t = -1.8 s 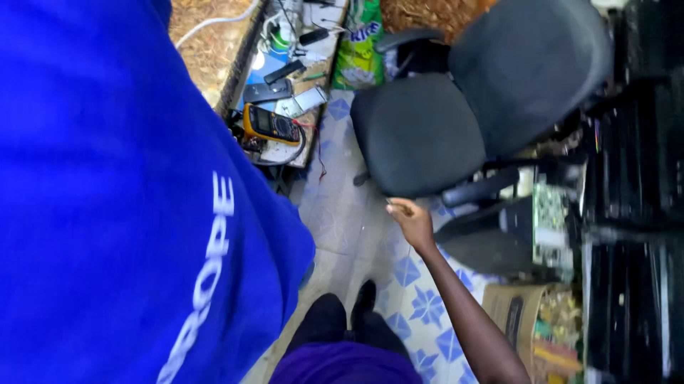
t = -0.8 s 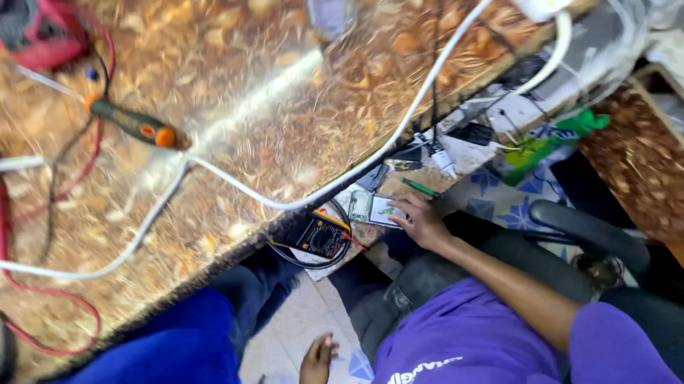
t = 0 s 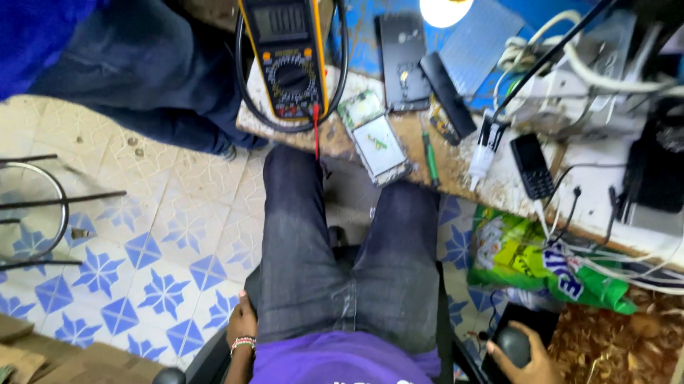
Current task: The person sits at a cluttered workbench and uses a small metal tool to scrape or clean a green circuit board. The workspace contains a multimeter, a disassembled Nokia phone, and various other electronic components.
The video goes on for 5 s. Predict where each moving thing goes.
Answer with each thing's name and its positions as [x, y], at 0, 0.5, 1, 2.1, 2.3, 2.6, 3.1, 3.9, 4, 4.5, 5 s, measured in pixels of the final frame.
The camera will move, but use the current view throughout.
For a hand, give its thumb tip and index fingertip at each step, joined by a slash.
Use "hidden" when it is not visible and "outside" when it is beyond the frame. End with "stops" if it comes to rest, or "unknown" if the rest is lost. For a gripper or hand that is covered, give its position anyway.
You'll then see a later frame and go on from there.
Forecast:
small green circuit board: [377, 142] [377, 142] [377, 142] [396, 280] [390, 280] [401, 282] [397, 281] [423, 309] [441, 335] [461, 354] [423, 318]
thin metal needle tool: hidden hidden hidden hidden hidden hidden outside hidden hidden hidden [451, 312]
black office chair with armrests: [347, 320] [342, 314] [360, 328] stops
left hand: [241, 291]/[254, 314] [233, 253]/[239, 268] [251, 215]/[252, 207] [370, 247]/[375, 238] [362, 245]/[368, 235] [372, 244]/[378, 236] [368, 245]/[375, 237] [387, 268]/[395, 261] [399, 287]/[407, 281] [403, 297]/[408, 294] [387, 278]/[396, 268]
right hand: [488, 340]/[511, 326] [494, 325]/[513, 329] [392, 261]/[392, 250] [455, 262]/[462, 247] outside outside outside [428, 302]/[418, 291] [423, 309]/[416, 297] [421, 310]/[421, 300] [449, 330]/[437, 321]

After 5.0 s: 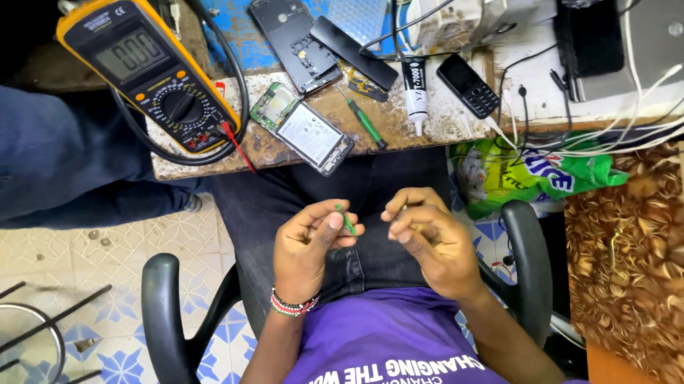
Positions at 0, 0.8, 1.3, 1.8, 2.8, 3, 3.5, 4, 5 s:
small green circuit board: [346, 220] [368, 231] [368, 220] [368, 214] [361, 219] [362, 218] [359, 217] [358, 219] [351, 218]
thin metal needle tool: [398, 214] [390, 226] [376, 228] [379, 212] [366, 218] [358, 222] [354, 219] [360, 219] [362, 219]
left hand: [338, 215]/[345, 204] [357, 238]/[357, 228] [355, 227]/[350, 224] [355, 222]/[353, 216] [349, 227]/[344, 219] [347, 226]/[344, 220] [347, 222]/[346, 218] [345, 223]/[343, 221] [345, 223]/[339, 216]
right hand: [401, 230]/[390, 229] [400, 226]/[403, 219] [379, 226]/[379, 221] [371, 213]/[377, 206] [373, 212]/[371, 207] [369, 220]/[368, 214] [363, 217]/[361, 213] [367, 215]/[367, 210] [374, 217]/[370, 214]

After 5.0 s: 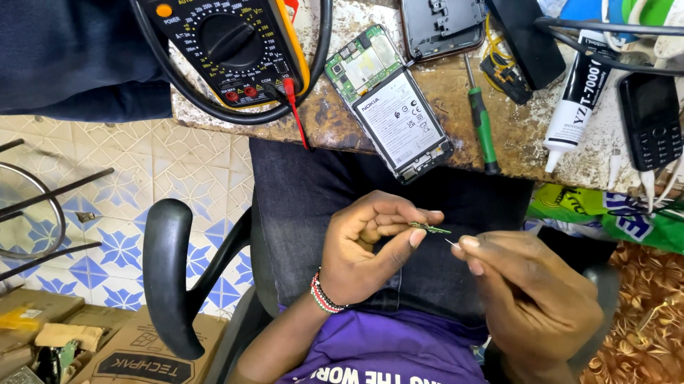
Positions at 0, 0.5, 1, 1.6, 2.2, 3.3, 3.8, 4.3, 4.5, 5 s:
small green circuit board: [430, 227] [427, 231] [425, 228] [425, 228] [423, 218] [414, 231] stops
thin metal needle tool: [452, 243] [453, 223] [444, 222] [442, 218] [455, 228] [447, 239] [445, 228] [448, 227] [446, 226] [444, 237]
left hand: [424, 235]/[417, 223] [422, 231]/[431, 208] [423, 230]/[430, 203] [422, 230]/[427, 200] [400, 217]/[433, 210] [416, 233]/[420, 225] [421, 230]/[422, 222] [422, 227]/[422, 220] [421, 228]/[424, 221] [415, 233]/[422, 222]
right hand: [470, 248]/[468, 242] [475, 232]/[469, 230] [467, 227]/[461, 223] [463, 223]/[456, 218] [476, 230]/[472, 222] [475, 249]/[467, 238] [463, 240]/[462, 231] [468, 241]/[465, 230] [463, 240]/[459, 230] [474, 248]/[463, 236]

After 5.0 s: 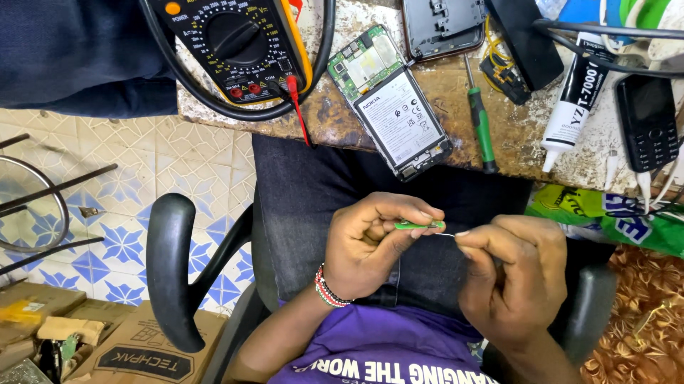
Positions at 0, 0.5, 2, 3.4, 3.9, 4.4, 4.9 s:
small green circuit board: [420, 225] [421, 226] [415, 231] [484, 250] [484, 220] hidden hidden
thin metal needle tool: [448, 235] [449, 229] [432, 244] hidden hidden hidden hidden
left hand: [418, 230]/[425, 219] [420, 231]/[427, 222] [419, 236]/[418, 226] [448, 243]/[442, 237] [455, 217]/[451, 212] unknown
right hand: [477, 245]/[466, 233] [469, 245]/[466, 231] [463, 261]/[451, 248] outside [461, 251]/[460, 249] [426, 172]/[425, 175] [409, 154]/[414, 160]

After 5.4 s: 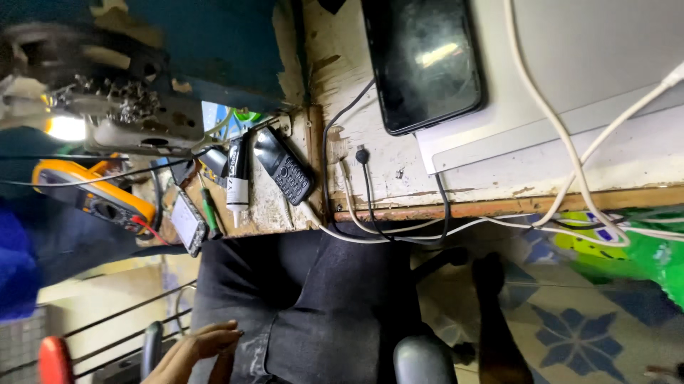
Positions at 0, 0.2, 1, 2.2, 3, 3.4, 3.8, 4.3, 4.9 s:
small green circuit board: [230, 334] [235, 326] [253, 218] [201, 230] [201, 230] [201, 230] [201, 230] [201, 230] [193, 285]
thin metal needle tool: hidden hidden hidden [242, 320] [227, 350] [280, 282] [285, 289] [273, 303] [255, 323]
left hand: [224, 351]/[243, 335] [245, 331]/[248, 322] [275, 215]/[277, 205] [232, 304]/[245, 302] [209, 322]/[223, 316] [299, 272]/[303, 266] [290, 291]/[293, 281] [293, 264]/[302, 264] [276, 283]/[282, 269]

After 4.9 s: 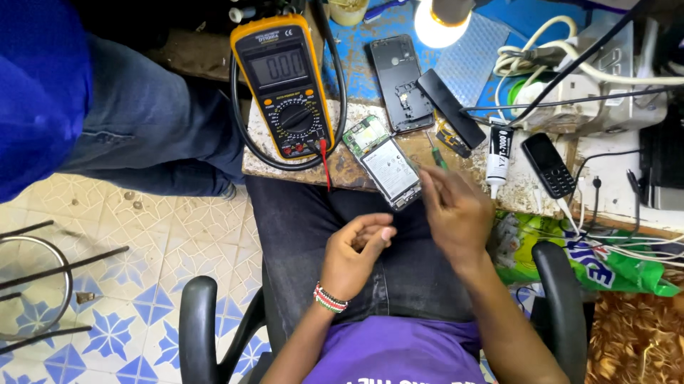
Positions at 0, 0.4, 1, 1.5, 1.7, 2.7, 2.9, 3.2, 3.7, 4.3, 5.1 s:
small green circuit board: [400, 206] [396, 251] [368, 256] [361, 253] [362, 254] [363, 258] [363, 258] [365, 261] [359, 261] stops
thin metal needle tool: [418, 265] [431, 278] [418, 288] [413, 286] [410, 282] [410, 287] [411, 290] [411, 290] [422, 310] [417, 306] [411, 295]
left hand: [390, 232]/[392, 219] [410, 267]/[417, 254] [387, 277]/[388, 273] [380, 275]/[382, 272] [379, 274]/[383, 271] [386, 284]/[383, 280] [387, 286]/[384, 280] [386, 289]/[386, 281] [381, 291]/[385, 288] stops
right hand: [418, 175]/[420, 169] [416, 264]/[419, 254] [437, 289]/[436, 278] [426, 298]/[421, 284] [423, 287]/[418, 281] [428, 296]/[421, 276] [429, 300]/[423, 281] [425, 304]/[416, 285] [441, 324]/[430, 297] [438, 319]/[423, 288] [424, 303]/[414, 286]

